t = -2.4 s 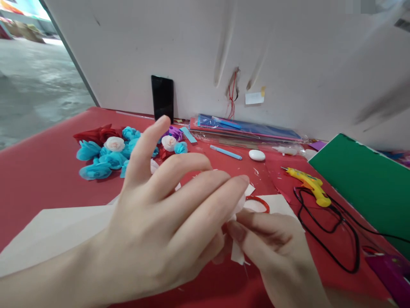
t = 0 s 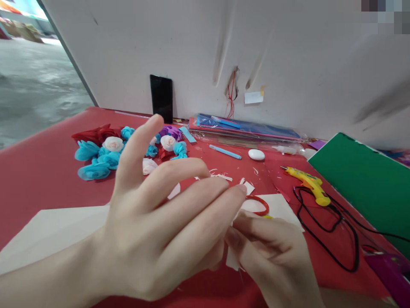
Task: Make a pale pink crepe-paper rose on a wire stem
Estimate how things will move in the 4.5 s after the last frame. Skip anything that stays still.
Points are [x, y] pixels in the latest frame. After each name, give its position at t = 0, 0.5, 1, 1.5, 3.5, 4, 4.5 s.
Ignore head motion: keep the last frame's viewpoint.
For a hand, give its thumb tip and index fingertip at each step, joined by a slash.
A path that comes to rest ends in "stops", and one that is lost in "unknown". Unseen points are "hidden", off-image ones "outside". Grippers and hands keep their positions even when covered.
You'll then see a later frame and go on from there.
pale pink crepe-paper rose on wire stem: [232, 224] [231, 224] [230, 223] [241, 222] [241, 188] [239, 231] [248, 194]
pale pink crepe-paper petal: [174, 191] [174, 191] [174, 191] [174, 191] [174, 191] [164, 186] hidden
left hand: [215, 211]/[238, 196] [218, 213]/[233, 213] [223, 221]/[232, 200] [233, 258]/[239, 188] [174, 183]/[176, 173] [172, 180]/[172, 172] [193, 168]/[184, 174]
right hand: [216, 230]/[203, 264] [215, 228]/[206, 260] [229, 238]/[221, 268] [236, 222]/[222, 239] [247, 185]/[235, 205] [240, 219]/[223, 217] [243, 197]/[219, 208]

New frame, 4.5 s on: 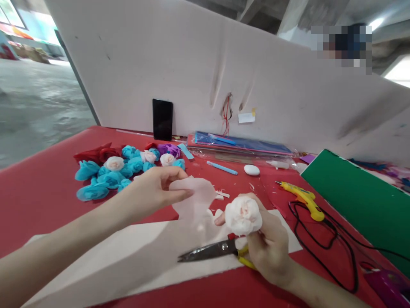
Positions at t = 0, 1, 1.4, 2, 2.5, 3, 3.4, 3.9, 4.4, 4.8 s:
pale pink crepe-paper rose on wire stem: [243, 215] [228, 230] [231, 224] [225, 210] [222, 207] [219, 209] [219, 202] [209, 218] [200, 223] [198, 215]
pale pink crepe-paper petal: hidden [215, 206] [213, 209] [207, 206] [208, 204] [210, 205] [209, 215] [217, 201] [232, 214] [232, 221]
left hand: [192, 188]/[183, 194] [209, 206]/[214, 234] unknown
right hand: [239, 218]/[217, 229] [232, 229]/[225, 242] [234, 231]/[229, 241] [220, 214]/[227, 196] [214, 215]/[224, 205] [215, 215]/[221, 214] [214, 212]/[222, 222] [216, 217]/[228, 242] [215, 234]/[230, 254] [223, 232]/[224, 255]

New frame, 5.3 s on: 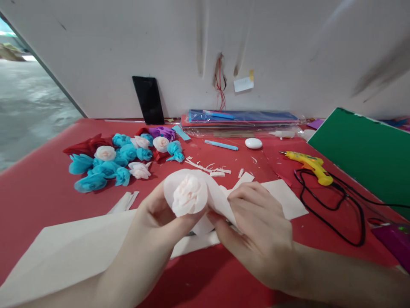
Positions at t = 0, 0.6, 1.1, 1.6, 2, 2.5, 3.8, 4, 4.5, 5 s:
pale pink crepe-paper rose on wire stem: [189, 194] [194, 189] [208, 173] [201, 184] [201, 186] stops
pale pink crepe-paper petal: [210, 190] [214, 193] [202, 206] [204, 217] [205, 218] [197, 213] [193, 204] [193, 202] [194, 206] [196, 207]
left hand: [204, 203]/[197, 185] [210, 209]/[209, 202] [206, 207]/[210, 183] [212, 215]/[208, 206] [211, 214]/[206, 206] [209, 215]/[199, 208] [211, 196]/[206, 206] [208, 199]/[208, 206] [207, 198]/[203, 200] [211, 201]/[210, 196]
right hand: [216, 212]/[222, 237] [223, 209]/[230, 241] [222, 198]/[226, 219] [217, 209]/[216, 226] [214, 211]/[218, 232] [219, 217]/[232, 247] [212, 203]/[219, 219] [211, 205]/[217, 220] [211, 214]/[209, 208] [213, 216]/[213, 210]

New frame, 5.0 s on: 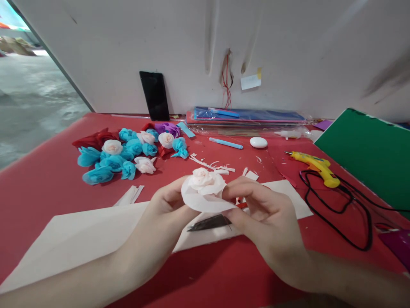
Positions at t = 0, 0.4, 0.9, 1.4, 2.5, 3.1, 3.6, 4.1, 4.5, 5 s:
pale pink crepe-paper rose on wire stem: [206, 182] [206, 182] [206, 186] [211, 205] [213, 190] [215, 181] [214, 195] [213, 198] [209, 203] [209, 207]
pale pink crepe-paper petal: [204, 203] [204, 198] [205, 202] [199, 219] [208, 209] [220, 191] [218, 211] [219, 215] [212, 220] [211, 221]
left hand: [218, 197]/[217, 193] [218, 195]/[223, 194] [225, 203]/[223, 198] [223, 208]/[210, 225] [223, 204]/[220, 196] [210, 195]/[203, 203] unknown
right hand: [219, 212]/[221, 206] [217, 197]/[219, 201] [217, 201]/[224, 197] [221, 196]/[228, 186] [209, 208]/[210, 207] [210, 212]/[219, 204] [210, 227]/[207, 223] [210, 222]/[194, 213] [204, 224]/[198, 226] [197, 230]/[190, 232]

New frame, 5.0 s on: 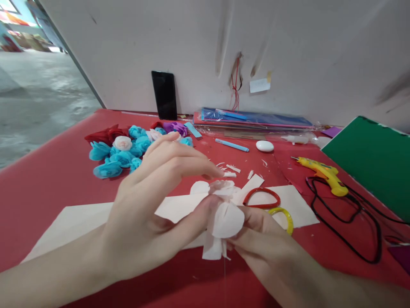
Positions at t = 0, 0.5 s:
pale pink crepe-paper petal: [227, 221] [230, 231]
right hand: [212, 229]/[205, 230] [209, 249]/[236, 241]

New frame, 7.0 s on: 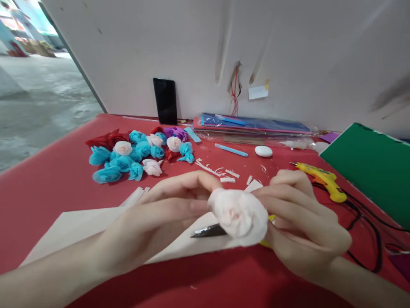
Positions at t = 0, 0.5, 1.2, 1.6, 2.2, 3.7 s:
pale pink crepe-paper rose on wire stem: [238, 216] [231, 187] [228, 179] [222, 190] [228, 210] [207, 251]
pale pink crepe-paper petal: [256, 224] [235, 202] [229, 191] [226, 202] hidden hidden
left hand: [219, 202]/[232, 203] [221, 200]/[218, 191] [198, 180]/[215, 165] [218, 213]/[223, 204] [202, 215]/[219, 226] [211, 238]/[205, 247]
right hand: [250, 197]/[247, 210] [243, 196]/[245, 213] [252, 188]/[248, 198] [243, 199]/[238, 207] [241, 222]/[228, 225] [256, 261]/[229, 251]

